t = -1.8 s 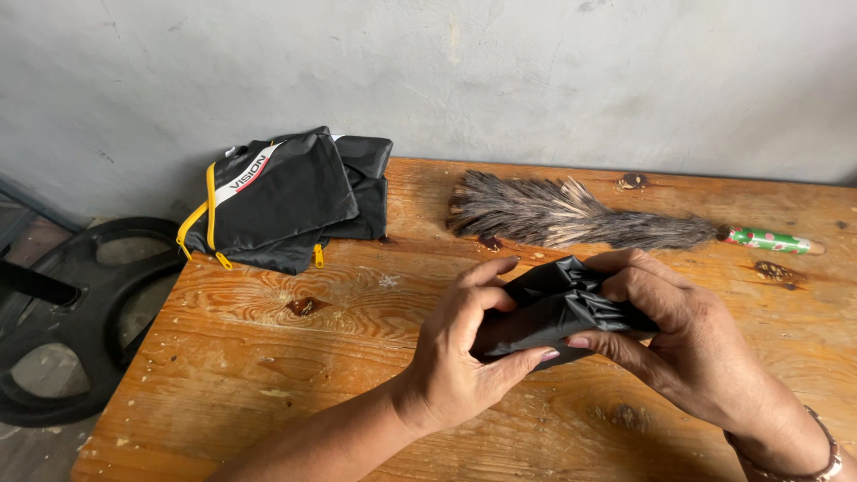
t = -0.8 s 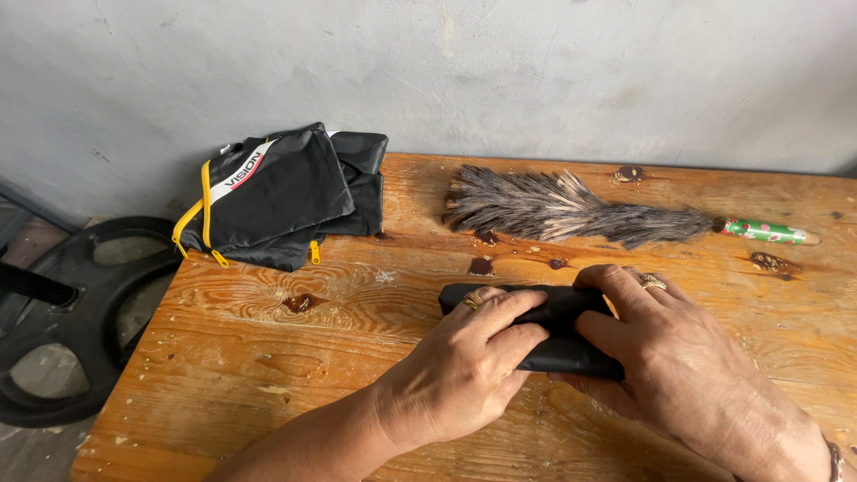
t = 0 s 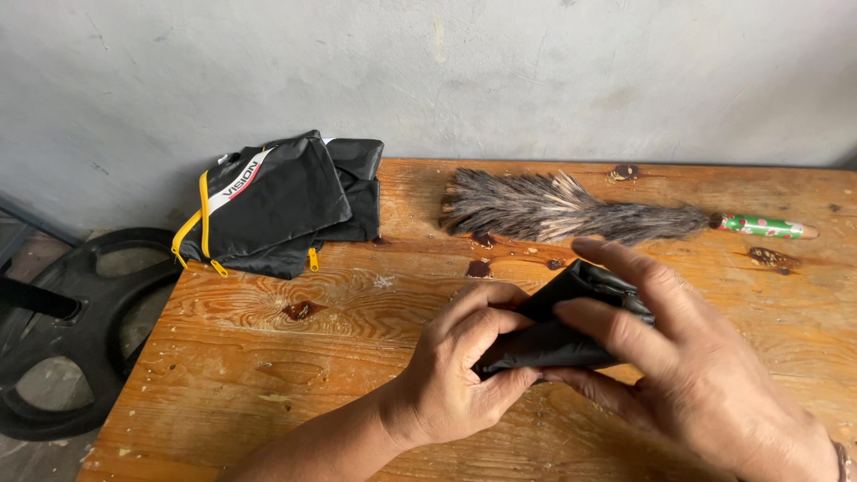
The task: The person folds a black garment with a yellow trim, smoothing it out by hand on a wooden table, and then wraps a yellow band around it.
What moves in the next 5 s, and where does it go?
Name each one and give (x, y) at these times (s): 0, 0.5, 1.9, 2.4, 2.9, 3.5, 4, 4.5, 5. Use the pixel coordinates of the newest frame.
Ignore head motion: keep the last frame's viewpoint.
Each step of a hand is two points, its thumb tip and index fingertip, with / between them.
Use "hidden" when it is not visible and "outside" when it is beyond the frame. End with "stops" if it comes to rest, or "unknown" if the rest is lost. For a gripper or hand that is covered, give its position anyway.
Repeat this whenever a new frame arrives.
folded black garment: (560, 328) (558, 319) (529, 337) (509, 330) (511, 336) (513, 352) (530, 356) stops
black VISION pouch with yellow zipper: (272, 197) (272, 197) (272, 197) (272, 197) (272, 197) (272, 197) (272, 197) (268, 199) (319, 224)
left hand: (544, 360)/(531, 329) (542, 353)/(525, 325) (516, 301)/(474, 262) (484, 265)/(468, 257) (547, 304)/(522, 245) (525, 300)/(491, 262) (508, 305)/(495, 296) (343, 232)/(325, 194) (368, 244)/(377, 242)
right hand: (565, 376)/(563, 306) (582, 354)/(579, 312) (616, 267)/(600, 208) (485, 362)/(506, 274) (470, 377)/(496, 275) (499, 381)/(530, 276) (492, 406)/(508, 295) (499, 406)/(510, 292) (500, 404)/(509, 291)

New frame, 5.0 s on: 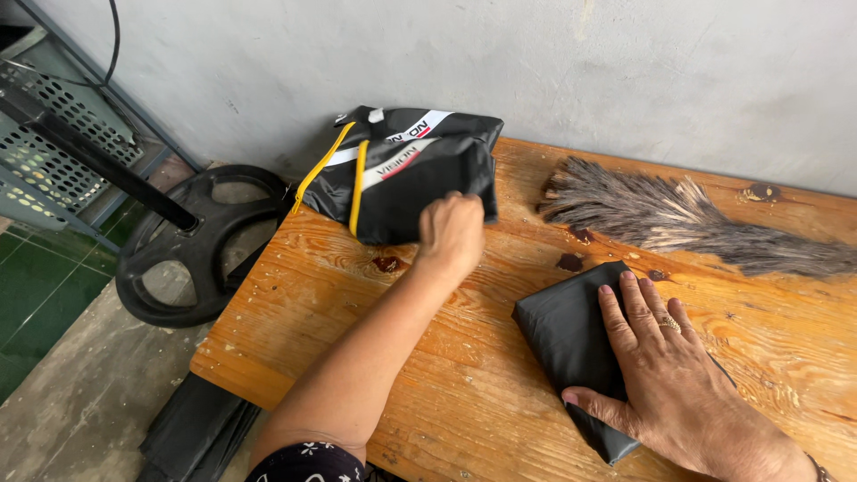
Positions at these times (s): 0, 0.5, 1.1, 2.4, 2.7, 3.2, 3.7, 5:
folded black garment: (609, 356) (639, 371) (659, 399) (635, 414) (632, 420) (662, 400) (657, 407) (663, 388)
black VISION pouch with yellow zipper: (422, 187) (541, 208) (538, 232) (510, 286) (541, 262) (557, 241) (582, 240) (601, 239)
left hand: (462, 216)/(469, 216) (562, 236)/(561, 208) (579, 285)/(563, 297) (588, 307)/(562, 315) (619, 339)/(607, 337) (634, 334)/(639, 293) (637, 306)/(653, 272) (569, 343)/(586, 346)
right hand: (569, 401)/(605, 290) (621, 422)/(630, 300) outside/(630, 352) outside/(595, 398) outside/(592, 396) (600, 464)/(619, 364) (624, 481)/(650, 319) (634, 412)/(666, 305)

